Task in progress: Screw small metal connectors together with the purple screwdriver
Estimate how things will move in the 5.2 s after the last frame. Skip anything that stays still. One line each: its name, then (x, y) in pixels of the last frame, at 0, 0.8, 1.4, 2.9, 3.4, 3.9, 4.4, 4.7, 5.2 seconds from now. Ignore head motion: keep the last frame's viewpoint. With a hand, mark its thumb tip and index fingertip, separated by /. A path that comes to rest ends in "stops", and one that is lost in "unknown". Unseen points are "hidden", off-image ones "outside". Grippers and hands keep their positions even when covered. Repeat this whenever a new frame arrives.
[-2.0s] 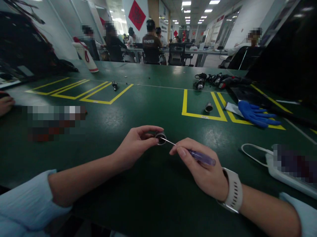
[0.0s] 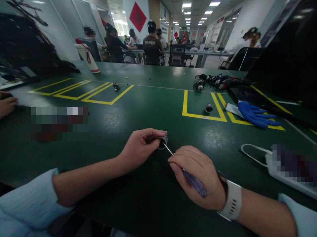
purple screwdriver: (188, 175) (189, 174) (181, 178) (190, 195) (194, 163) (193, 149) (198, 151) (189, 146) (189, 149)
small cylindrical metal connector: (162, 142) (162, 141) (123, 99) (126, 100) stops
small cylindrical metal connector: (209, 108) (209, 108) (209, 108) (183, 128) (161, 140) (163, 141) (160, 138) (157, 131) (156, 132)
left hand: (163, 141)/(168, 136) (164, 141)/(168, 136) (127, 100)/(123, 92) (186, 135)/(187, 133) (164, 146)/(169, 140) (158, 146)/(169, 139) (156, 142)/(165, 136) (156, 135)/(160, 125) (155, 137)/(160, 127)
right hand: (173, 166)/(168, 167) (174, 166)/(167, 167) (167, 173)/(162, 172) (171, 189)/(168, 183) (180, 158)/(175, 157) (182, 146)/(177, 148) (184, 145)/(180, 155) (179, 142)/(177, 153) (176, 144)/(178, 160)

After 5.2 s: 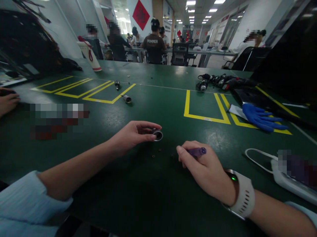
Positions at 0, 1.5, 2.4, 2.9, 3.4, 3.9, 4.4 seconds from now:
purple screwdriver: (191, 153) (180, 170) (181, 158) (183, 158) (191, 153) (190, 158) (191, 166)
small cylindrical metal connector: (158, 135) (152, 141) (149, 133) (156, 143) (154, 142) (152, 137) (149, 136)
left hand: (156, 138)/(162, 128) (159, 142)/(162, 134) (156, 137)/(159, 126) (164, 149)/(168, 136) (162, 148)/(167, 135) (159, 142)/(163, 131) (159, 141)/(162, 129)
right hand: (177, 147)/(180, 164) (169, 166)/(163, 167) (171, 156)/(168, 164) (171, 155)/(169, 163) (178, 147)/(176, 159) (176, 151)/(178, 168) (178, 162)/(171, 168)

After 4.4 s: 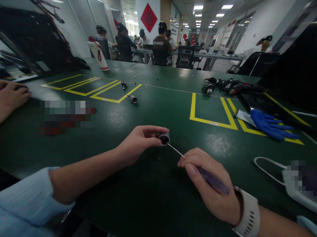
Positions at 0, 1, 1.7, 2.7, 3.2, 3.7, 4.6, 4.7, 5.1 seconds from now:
purple screwdriver: (202, 172) (187, 175) (186, 176) (186, 179) (184, 180) (188, 179) (193, 182) (199, 181) (186, 170)
left hand: (167, 143)/(169, 131) (167, 146)/(171, 136) (166, 146)/(171, 139) (164, 147)/(171, 140) (165, 146)/(170, 141) (165, 146)/(170, 140) (166, 144)/(170, 136) (165, 141)/(168, 132) (167, 140)/(168, 131)
right hand: (187, 166)/(181, 172) (175, 172)/(167, 171) (174, 172)/(165, 170) (183, 181)/(172, 179) (186, 183)/(172, 186) (186, 179)/(173, 183) (188, 180)/(177, 183) (189, 181)/(182, 183) (181, 174)/(175, 176)

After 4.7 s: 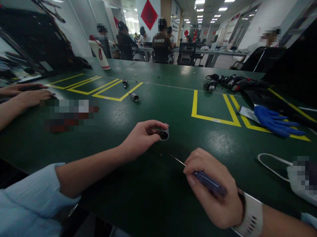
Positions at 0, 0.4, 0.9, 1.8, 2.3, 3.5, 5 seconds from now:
purple screwdriver: (201, 176) (187, 166) (196, 171) (203, 163) (196, 158) (189, 169) (172, 172)
tiny metal ring nut: (161, 155) (161, 155) (163, 163) (167, 158) hidden hidden hidden
left hand: (167, 138)/(169, 129) (168, 137)/(169, 128) (167, 138)/(169, 129) (165, 132)/(167, 123) (169, 138)/(172, 126) (166, 137)/(170, 131) (136, 94)/(129, 87)
right hand: (191, 176)/(183, 178) (182, 170)/(177, 172) (190, 169)/(185, 178) (198, 160)/(192, 170) (189, 163)/(180, 154) (182, 170)/(174, 165) (172, 181)/(163, 182)

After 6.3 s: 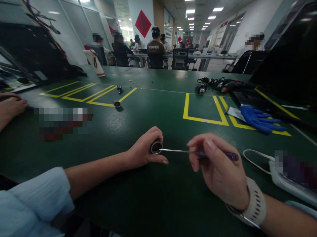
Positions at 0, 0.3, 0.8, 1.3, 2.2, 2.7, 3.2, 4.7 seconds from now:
purple screwdriver: (203, 153) (193, 165) (191, 157) (190, 163) (188, 156) (186, 158) (187, 159) (190, 160)
small cylindrical metal connector: (156, 147) (156, 150) (157, 153) (157, 154) (157, 153) (154, 149) (155, 150) (155, 153)
left hand: (169, 163)/(160, 146) (166, 154)/(161, 152) (167, 156)/(162, 157) (166, 156)/(162, 157) (167, 157)/(163, 156) (167, 156)/(162, 154) (166, 155)/(162, 155) (167, 158)/(163, 158)
right hand: (202, 143)/(191, 154) (181, 160)/(179, 168) (180, 153)/(177, 160) (178, 159)/(176, 168) (180, 152)/(179, 158) (178, 153)/(175, 157) (178, 154)/(174, 158) (178, 154)/(176, 163)

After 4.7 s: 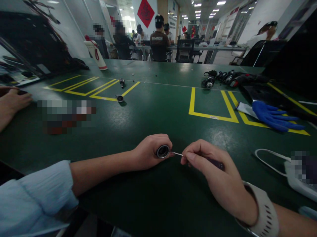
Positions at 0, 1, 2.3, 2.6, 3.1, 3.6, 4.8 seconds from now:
purple screwdriver: (200, 159) (203, 159) (200, 155) (203, 162) (200, 154) (201, 157) (191, 151)
right hand: (186, 153)/(184, 162) (192, 150)/(188, 161) (189, 145)/(188, 159) (190, 151)/(188, 166) (192, 145)/(189, 157) (188, 150)/(187, 166) (192, 142)/(191, 152)

